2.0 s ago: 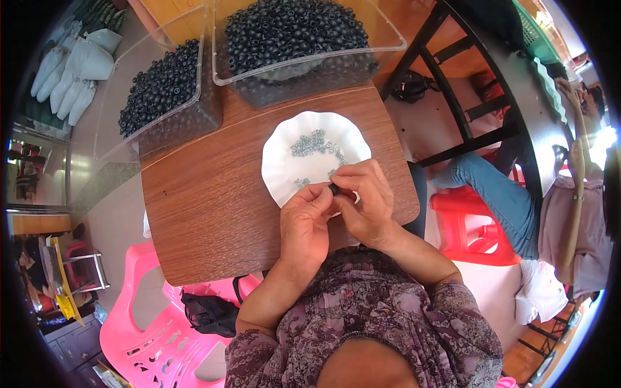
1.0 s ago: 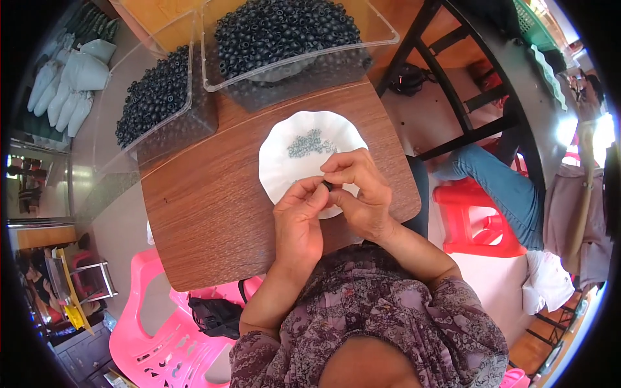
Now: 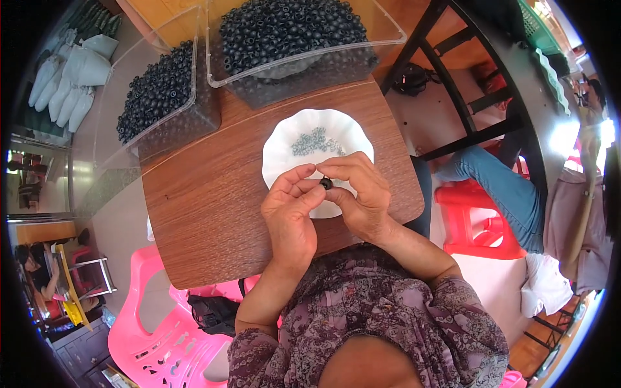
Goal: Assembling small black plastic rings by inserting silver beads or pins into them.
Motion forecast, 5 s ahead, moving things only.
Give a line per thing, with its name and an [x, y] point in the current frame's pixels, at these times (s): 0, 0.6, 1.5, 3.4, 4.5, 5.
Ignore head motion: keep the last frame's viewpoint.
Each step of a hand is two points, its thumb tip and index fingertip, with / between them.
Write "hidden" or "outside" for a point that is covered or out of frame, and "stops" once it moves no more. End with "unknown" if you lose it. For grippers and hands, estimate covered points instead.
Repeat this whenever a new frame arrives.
left hand: [319, 187]/[311, 166] [319, 187]/[310, 166] [304, 191]/[303, 176] unknown
right hand: [327, 188]/[327, 168] [326, 191]/[326, 176] [320, 197]/[320, 181] [358, 196]/[342, 186] [373, 216]/[357, 203] [373, 213]/[360, 212]

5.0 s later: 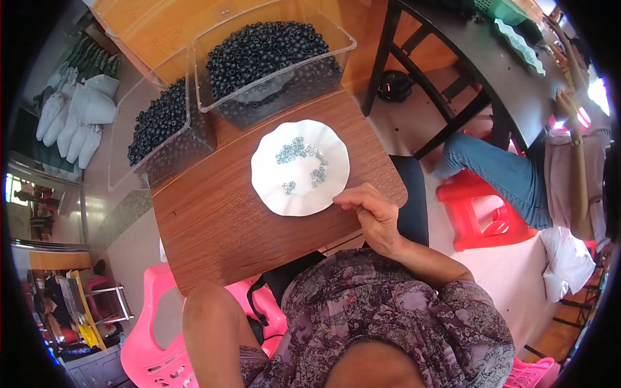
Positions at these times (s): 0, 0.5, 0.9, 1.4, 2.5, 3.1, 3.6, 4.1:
right hand: [357, 204]/[342, 203] [380, 205]/[374, 206] [386, 201]/[377, 201] [372, 177]/[368, 179] [320, 180]/[309, 171] [321, 181]/[313, 169] [310, 184]/[295, 176] [321, 174]/[310, 164]

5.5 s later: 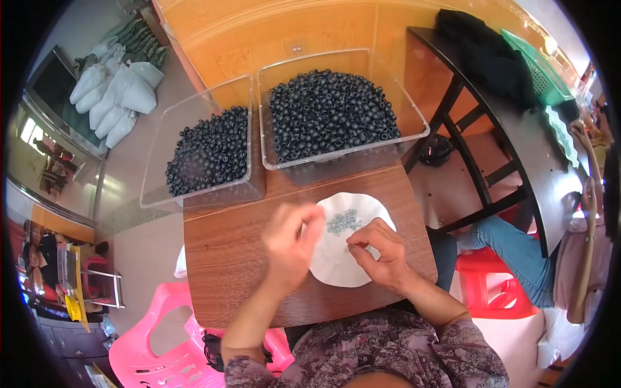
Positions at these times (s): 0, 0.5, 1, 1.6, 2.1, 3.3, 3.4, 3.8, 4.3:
black plastic ring: hidden hidden hidden [325, 195] [334, 253] hidden hidden hidden [332, 242]
small silver bead: hidden hidden hidden hidden [361, 257] hidden hidden hidden [333, 242]
left hand: [319, 216]/[318, 210] [317, 129]/[324, 126] [315, 142]/[319, 135] [319, 193]/[326, 184] [322, 252]/[335, 246] [340, 257]/[345, 253] [339, 257]/[344, 252] [330, 248]/[340, 242] [326, 243]/[334, 238]
right hand: [357, 247]/[355, 241] [380, 246]/[379, 240] [375, 249]/[375, 244] [376, 250]/[376, 245] [366, 262]/[367, 256] [361, 269]/[351, 258] [361, 271]/[349, 259] [347, 262]/[338, 245] [311, 130]/[305, 127]

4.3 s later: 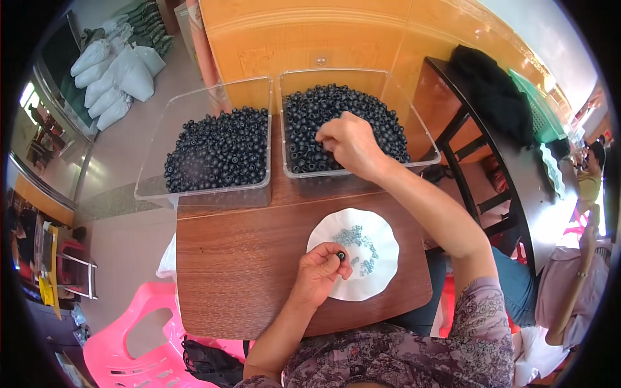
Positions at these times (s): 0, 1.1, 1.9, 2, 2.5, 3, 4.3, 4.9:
black plastic ring: [341, 256] [340, 259] [340, 260] [339, 261] [340, 260] [340, 260] [340, 258] [359, 275]
small silver bead: [342, 256] [341, 259] [341, 260] [340, 261] [341, 260] [341, 260] [340, 257] [359, 274]
small black plastic insert: hidden hidden hidden hidden hidden hidden [372, 243] [369, 272]
left hand: [335, 257]/[342, 252] [334, 261]/[341, 255] [335, 261]/[342, 256] [335, 261]/[341, 256] [334, 261]/[341, 256] [334, 260]/[341, 255] [334, 259]/[340, 253] [353, 276]/[359, 271]
right hand: [330, 143]/[324, 140] [322, 142]/[308, 142] [343, 153]/[339, 159] [355, 149]/[350, 155] [341, 132]/[331, 132] [327, 139]/[325, 138] [376, 249]/[368, 235] [373, 276]/[373, 267]

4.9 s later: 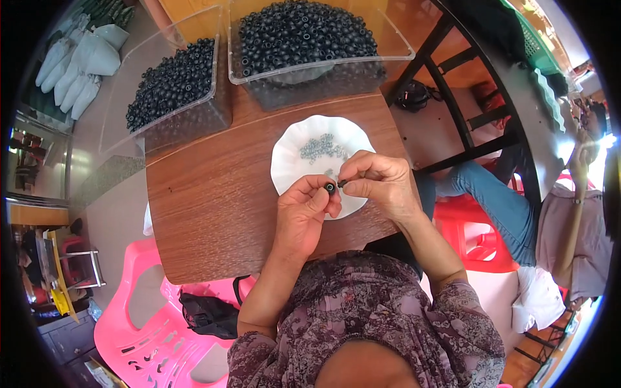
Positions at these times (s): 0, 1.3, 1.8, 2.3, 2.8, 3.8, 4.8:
black plastic ring: [330, 188] [344, 204] [345, 199] [343, 200] [343, 199] [340, 196] [316, 185]
small black plastic insert: [342, 183] [347, 201] [347, 197] [344, 199] [344, 197] hidden [318, 185]
left hand: [323, 189]/[330, 183] [341, 204]/[343, 197] [335, 197]/[340, 194] [330, 200]/[338, 197] [335, 202]/[336, 198] [330, 197]/[331, 193] [305, 189]/[307, 186]
right hand: [347, 188]/[345, 176] [359, 207]/[355, 194] [349, 207]/[353, 187] [349, 206]/[352, 188] [349, 206]/[351, 188] [344, 200]/[346, 186] [325, 191]/[326, 181]

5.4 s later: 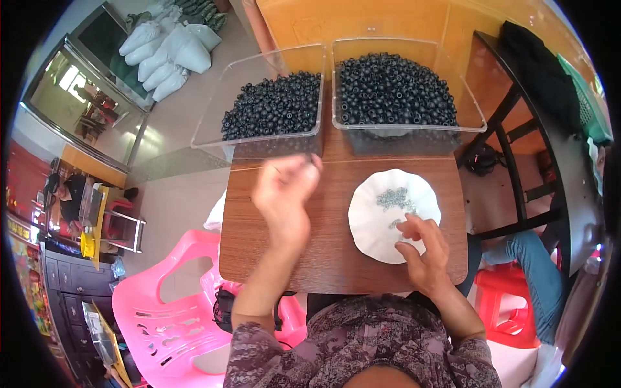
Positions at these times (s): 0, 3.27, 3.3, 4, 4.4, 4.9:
left hand: [312, 167]/[302, 160] outside outside [361, 273]/[360, 269] [356, 259]/[356, 257] [357, 249]/[355, 246]
right hand: [400, 244]/[410, 217] [432, 282]/[434, 278] [433, 276]/[435, 271] [408, 224]/[407, 220] [407, 231]/[402, 226] [403, 233]/[401, 230]

